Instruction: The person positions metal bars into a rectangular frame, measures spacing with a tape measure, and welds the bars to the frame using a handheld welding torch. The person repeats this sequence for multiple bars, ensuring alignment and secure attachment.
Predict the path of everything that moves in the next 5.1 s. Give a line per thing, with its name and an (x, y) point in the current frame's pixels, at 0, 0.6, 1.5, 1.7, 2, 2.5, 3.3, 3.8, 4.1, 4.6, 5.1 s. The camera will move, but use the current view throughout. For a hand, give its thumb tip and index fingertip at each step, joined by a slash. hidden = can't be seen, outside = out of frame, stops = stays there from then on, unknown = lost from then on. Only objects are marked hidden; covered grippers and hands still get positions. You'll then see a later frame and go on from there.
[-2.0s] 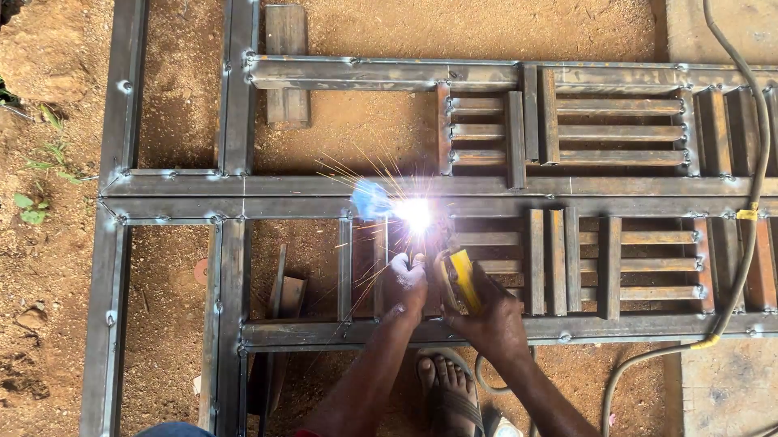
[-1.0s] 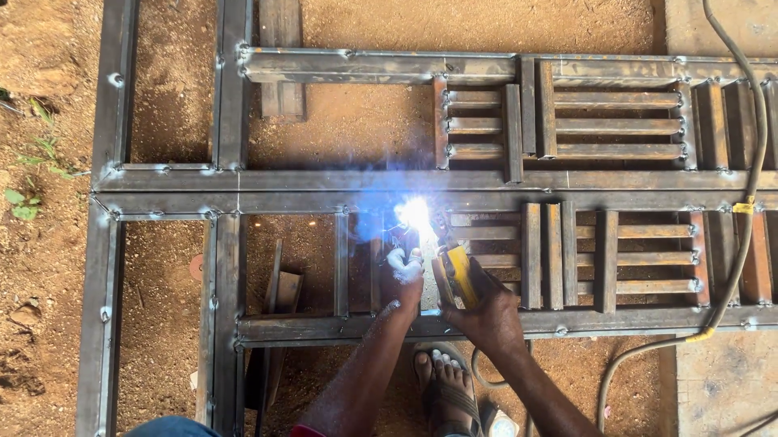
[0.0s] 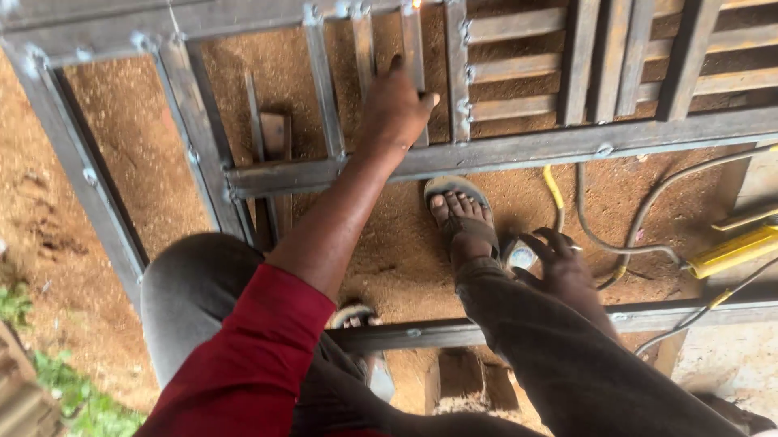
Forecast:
yellow welding electrode holder: (733, 251) (733, 251) (733, 251) (733, 251) (733, 251) (733, 251) (733, 251) (733, 251) (747, 239) (761, 230) (548, 221)
tape measure: (521, 256) (556, 231) (522, 162) (506, 126) (486, 120) (499, 121) (525, 129) (516, 241) stops
left hand: (434, 96)/(407, 76) (430, 116)/(400, 85) (413, 171)/(414, 155) (402, 102)/(405, 77) (393, 95)/(410, 81) (402, 99)/(424, 77) (408, 112)/(428, 84) (397, 111)/(396, 103) (413, 347)/(454, 345) (429, 330)/(435, 314) (401, 77)/(398, 93)
right hand: (497, 216)/(504, 198) (572, 241)/(569, 208) (512, 192)/(477, 158) (496, 163)/(479, 135) (479, 160)/(462, 131) (493, 155)/(473, 140) (525, 148)/(505, 140) (611, 240)/(643, 222) (709, 234)/(771, 252) (748, 198)/(757, 217) (525, 256)/(557, 211)

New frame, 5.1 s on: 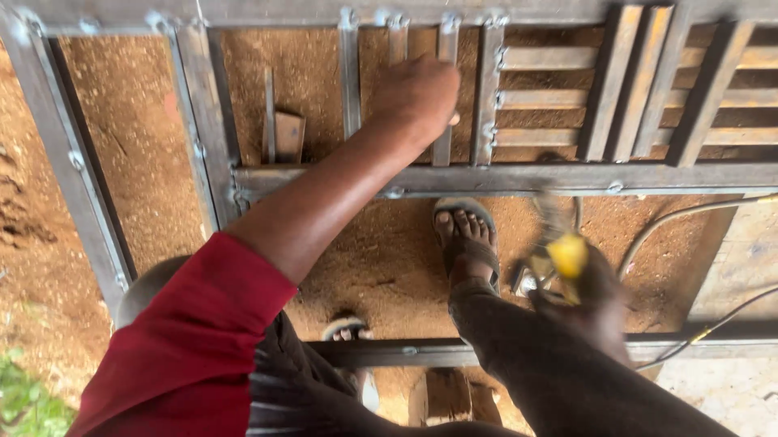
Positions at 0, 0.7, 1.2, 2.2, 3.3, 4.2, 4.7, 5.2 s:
yellow welding electrode holder: (565, 257) (503, 218) (516, 231) (511, 227) (516, 222) (555, 219) (636, 253) (608, 153)
left hand: (427, 88)/(423, 104) (440, 98)/(441, 96) (432, 110)/(442, 100) (441, 110)/(444, 104) (457, 110)/(452, 101) (440, 105)/(440, 99) (394, 90)/(390, 70) (197, 98)/(168, 74)
right hand: (533, 287)/(570, 246) (492, 252)/(525, 202) (496, 267)/(531, 211) (495, 263)/(532, 210) (496, 257)/(531, 205) (518, 254)/(559, 211) (615, 287)/(643, 228) (604, 176)/(658, 130)

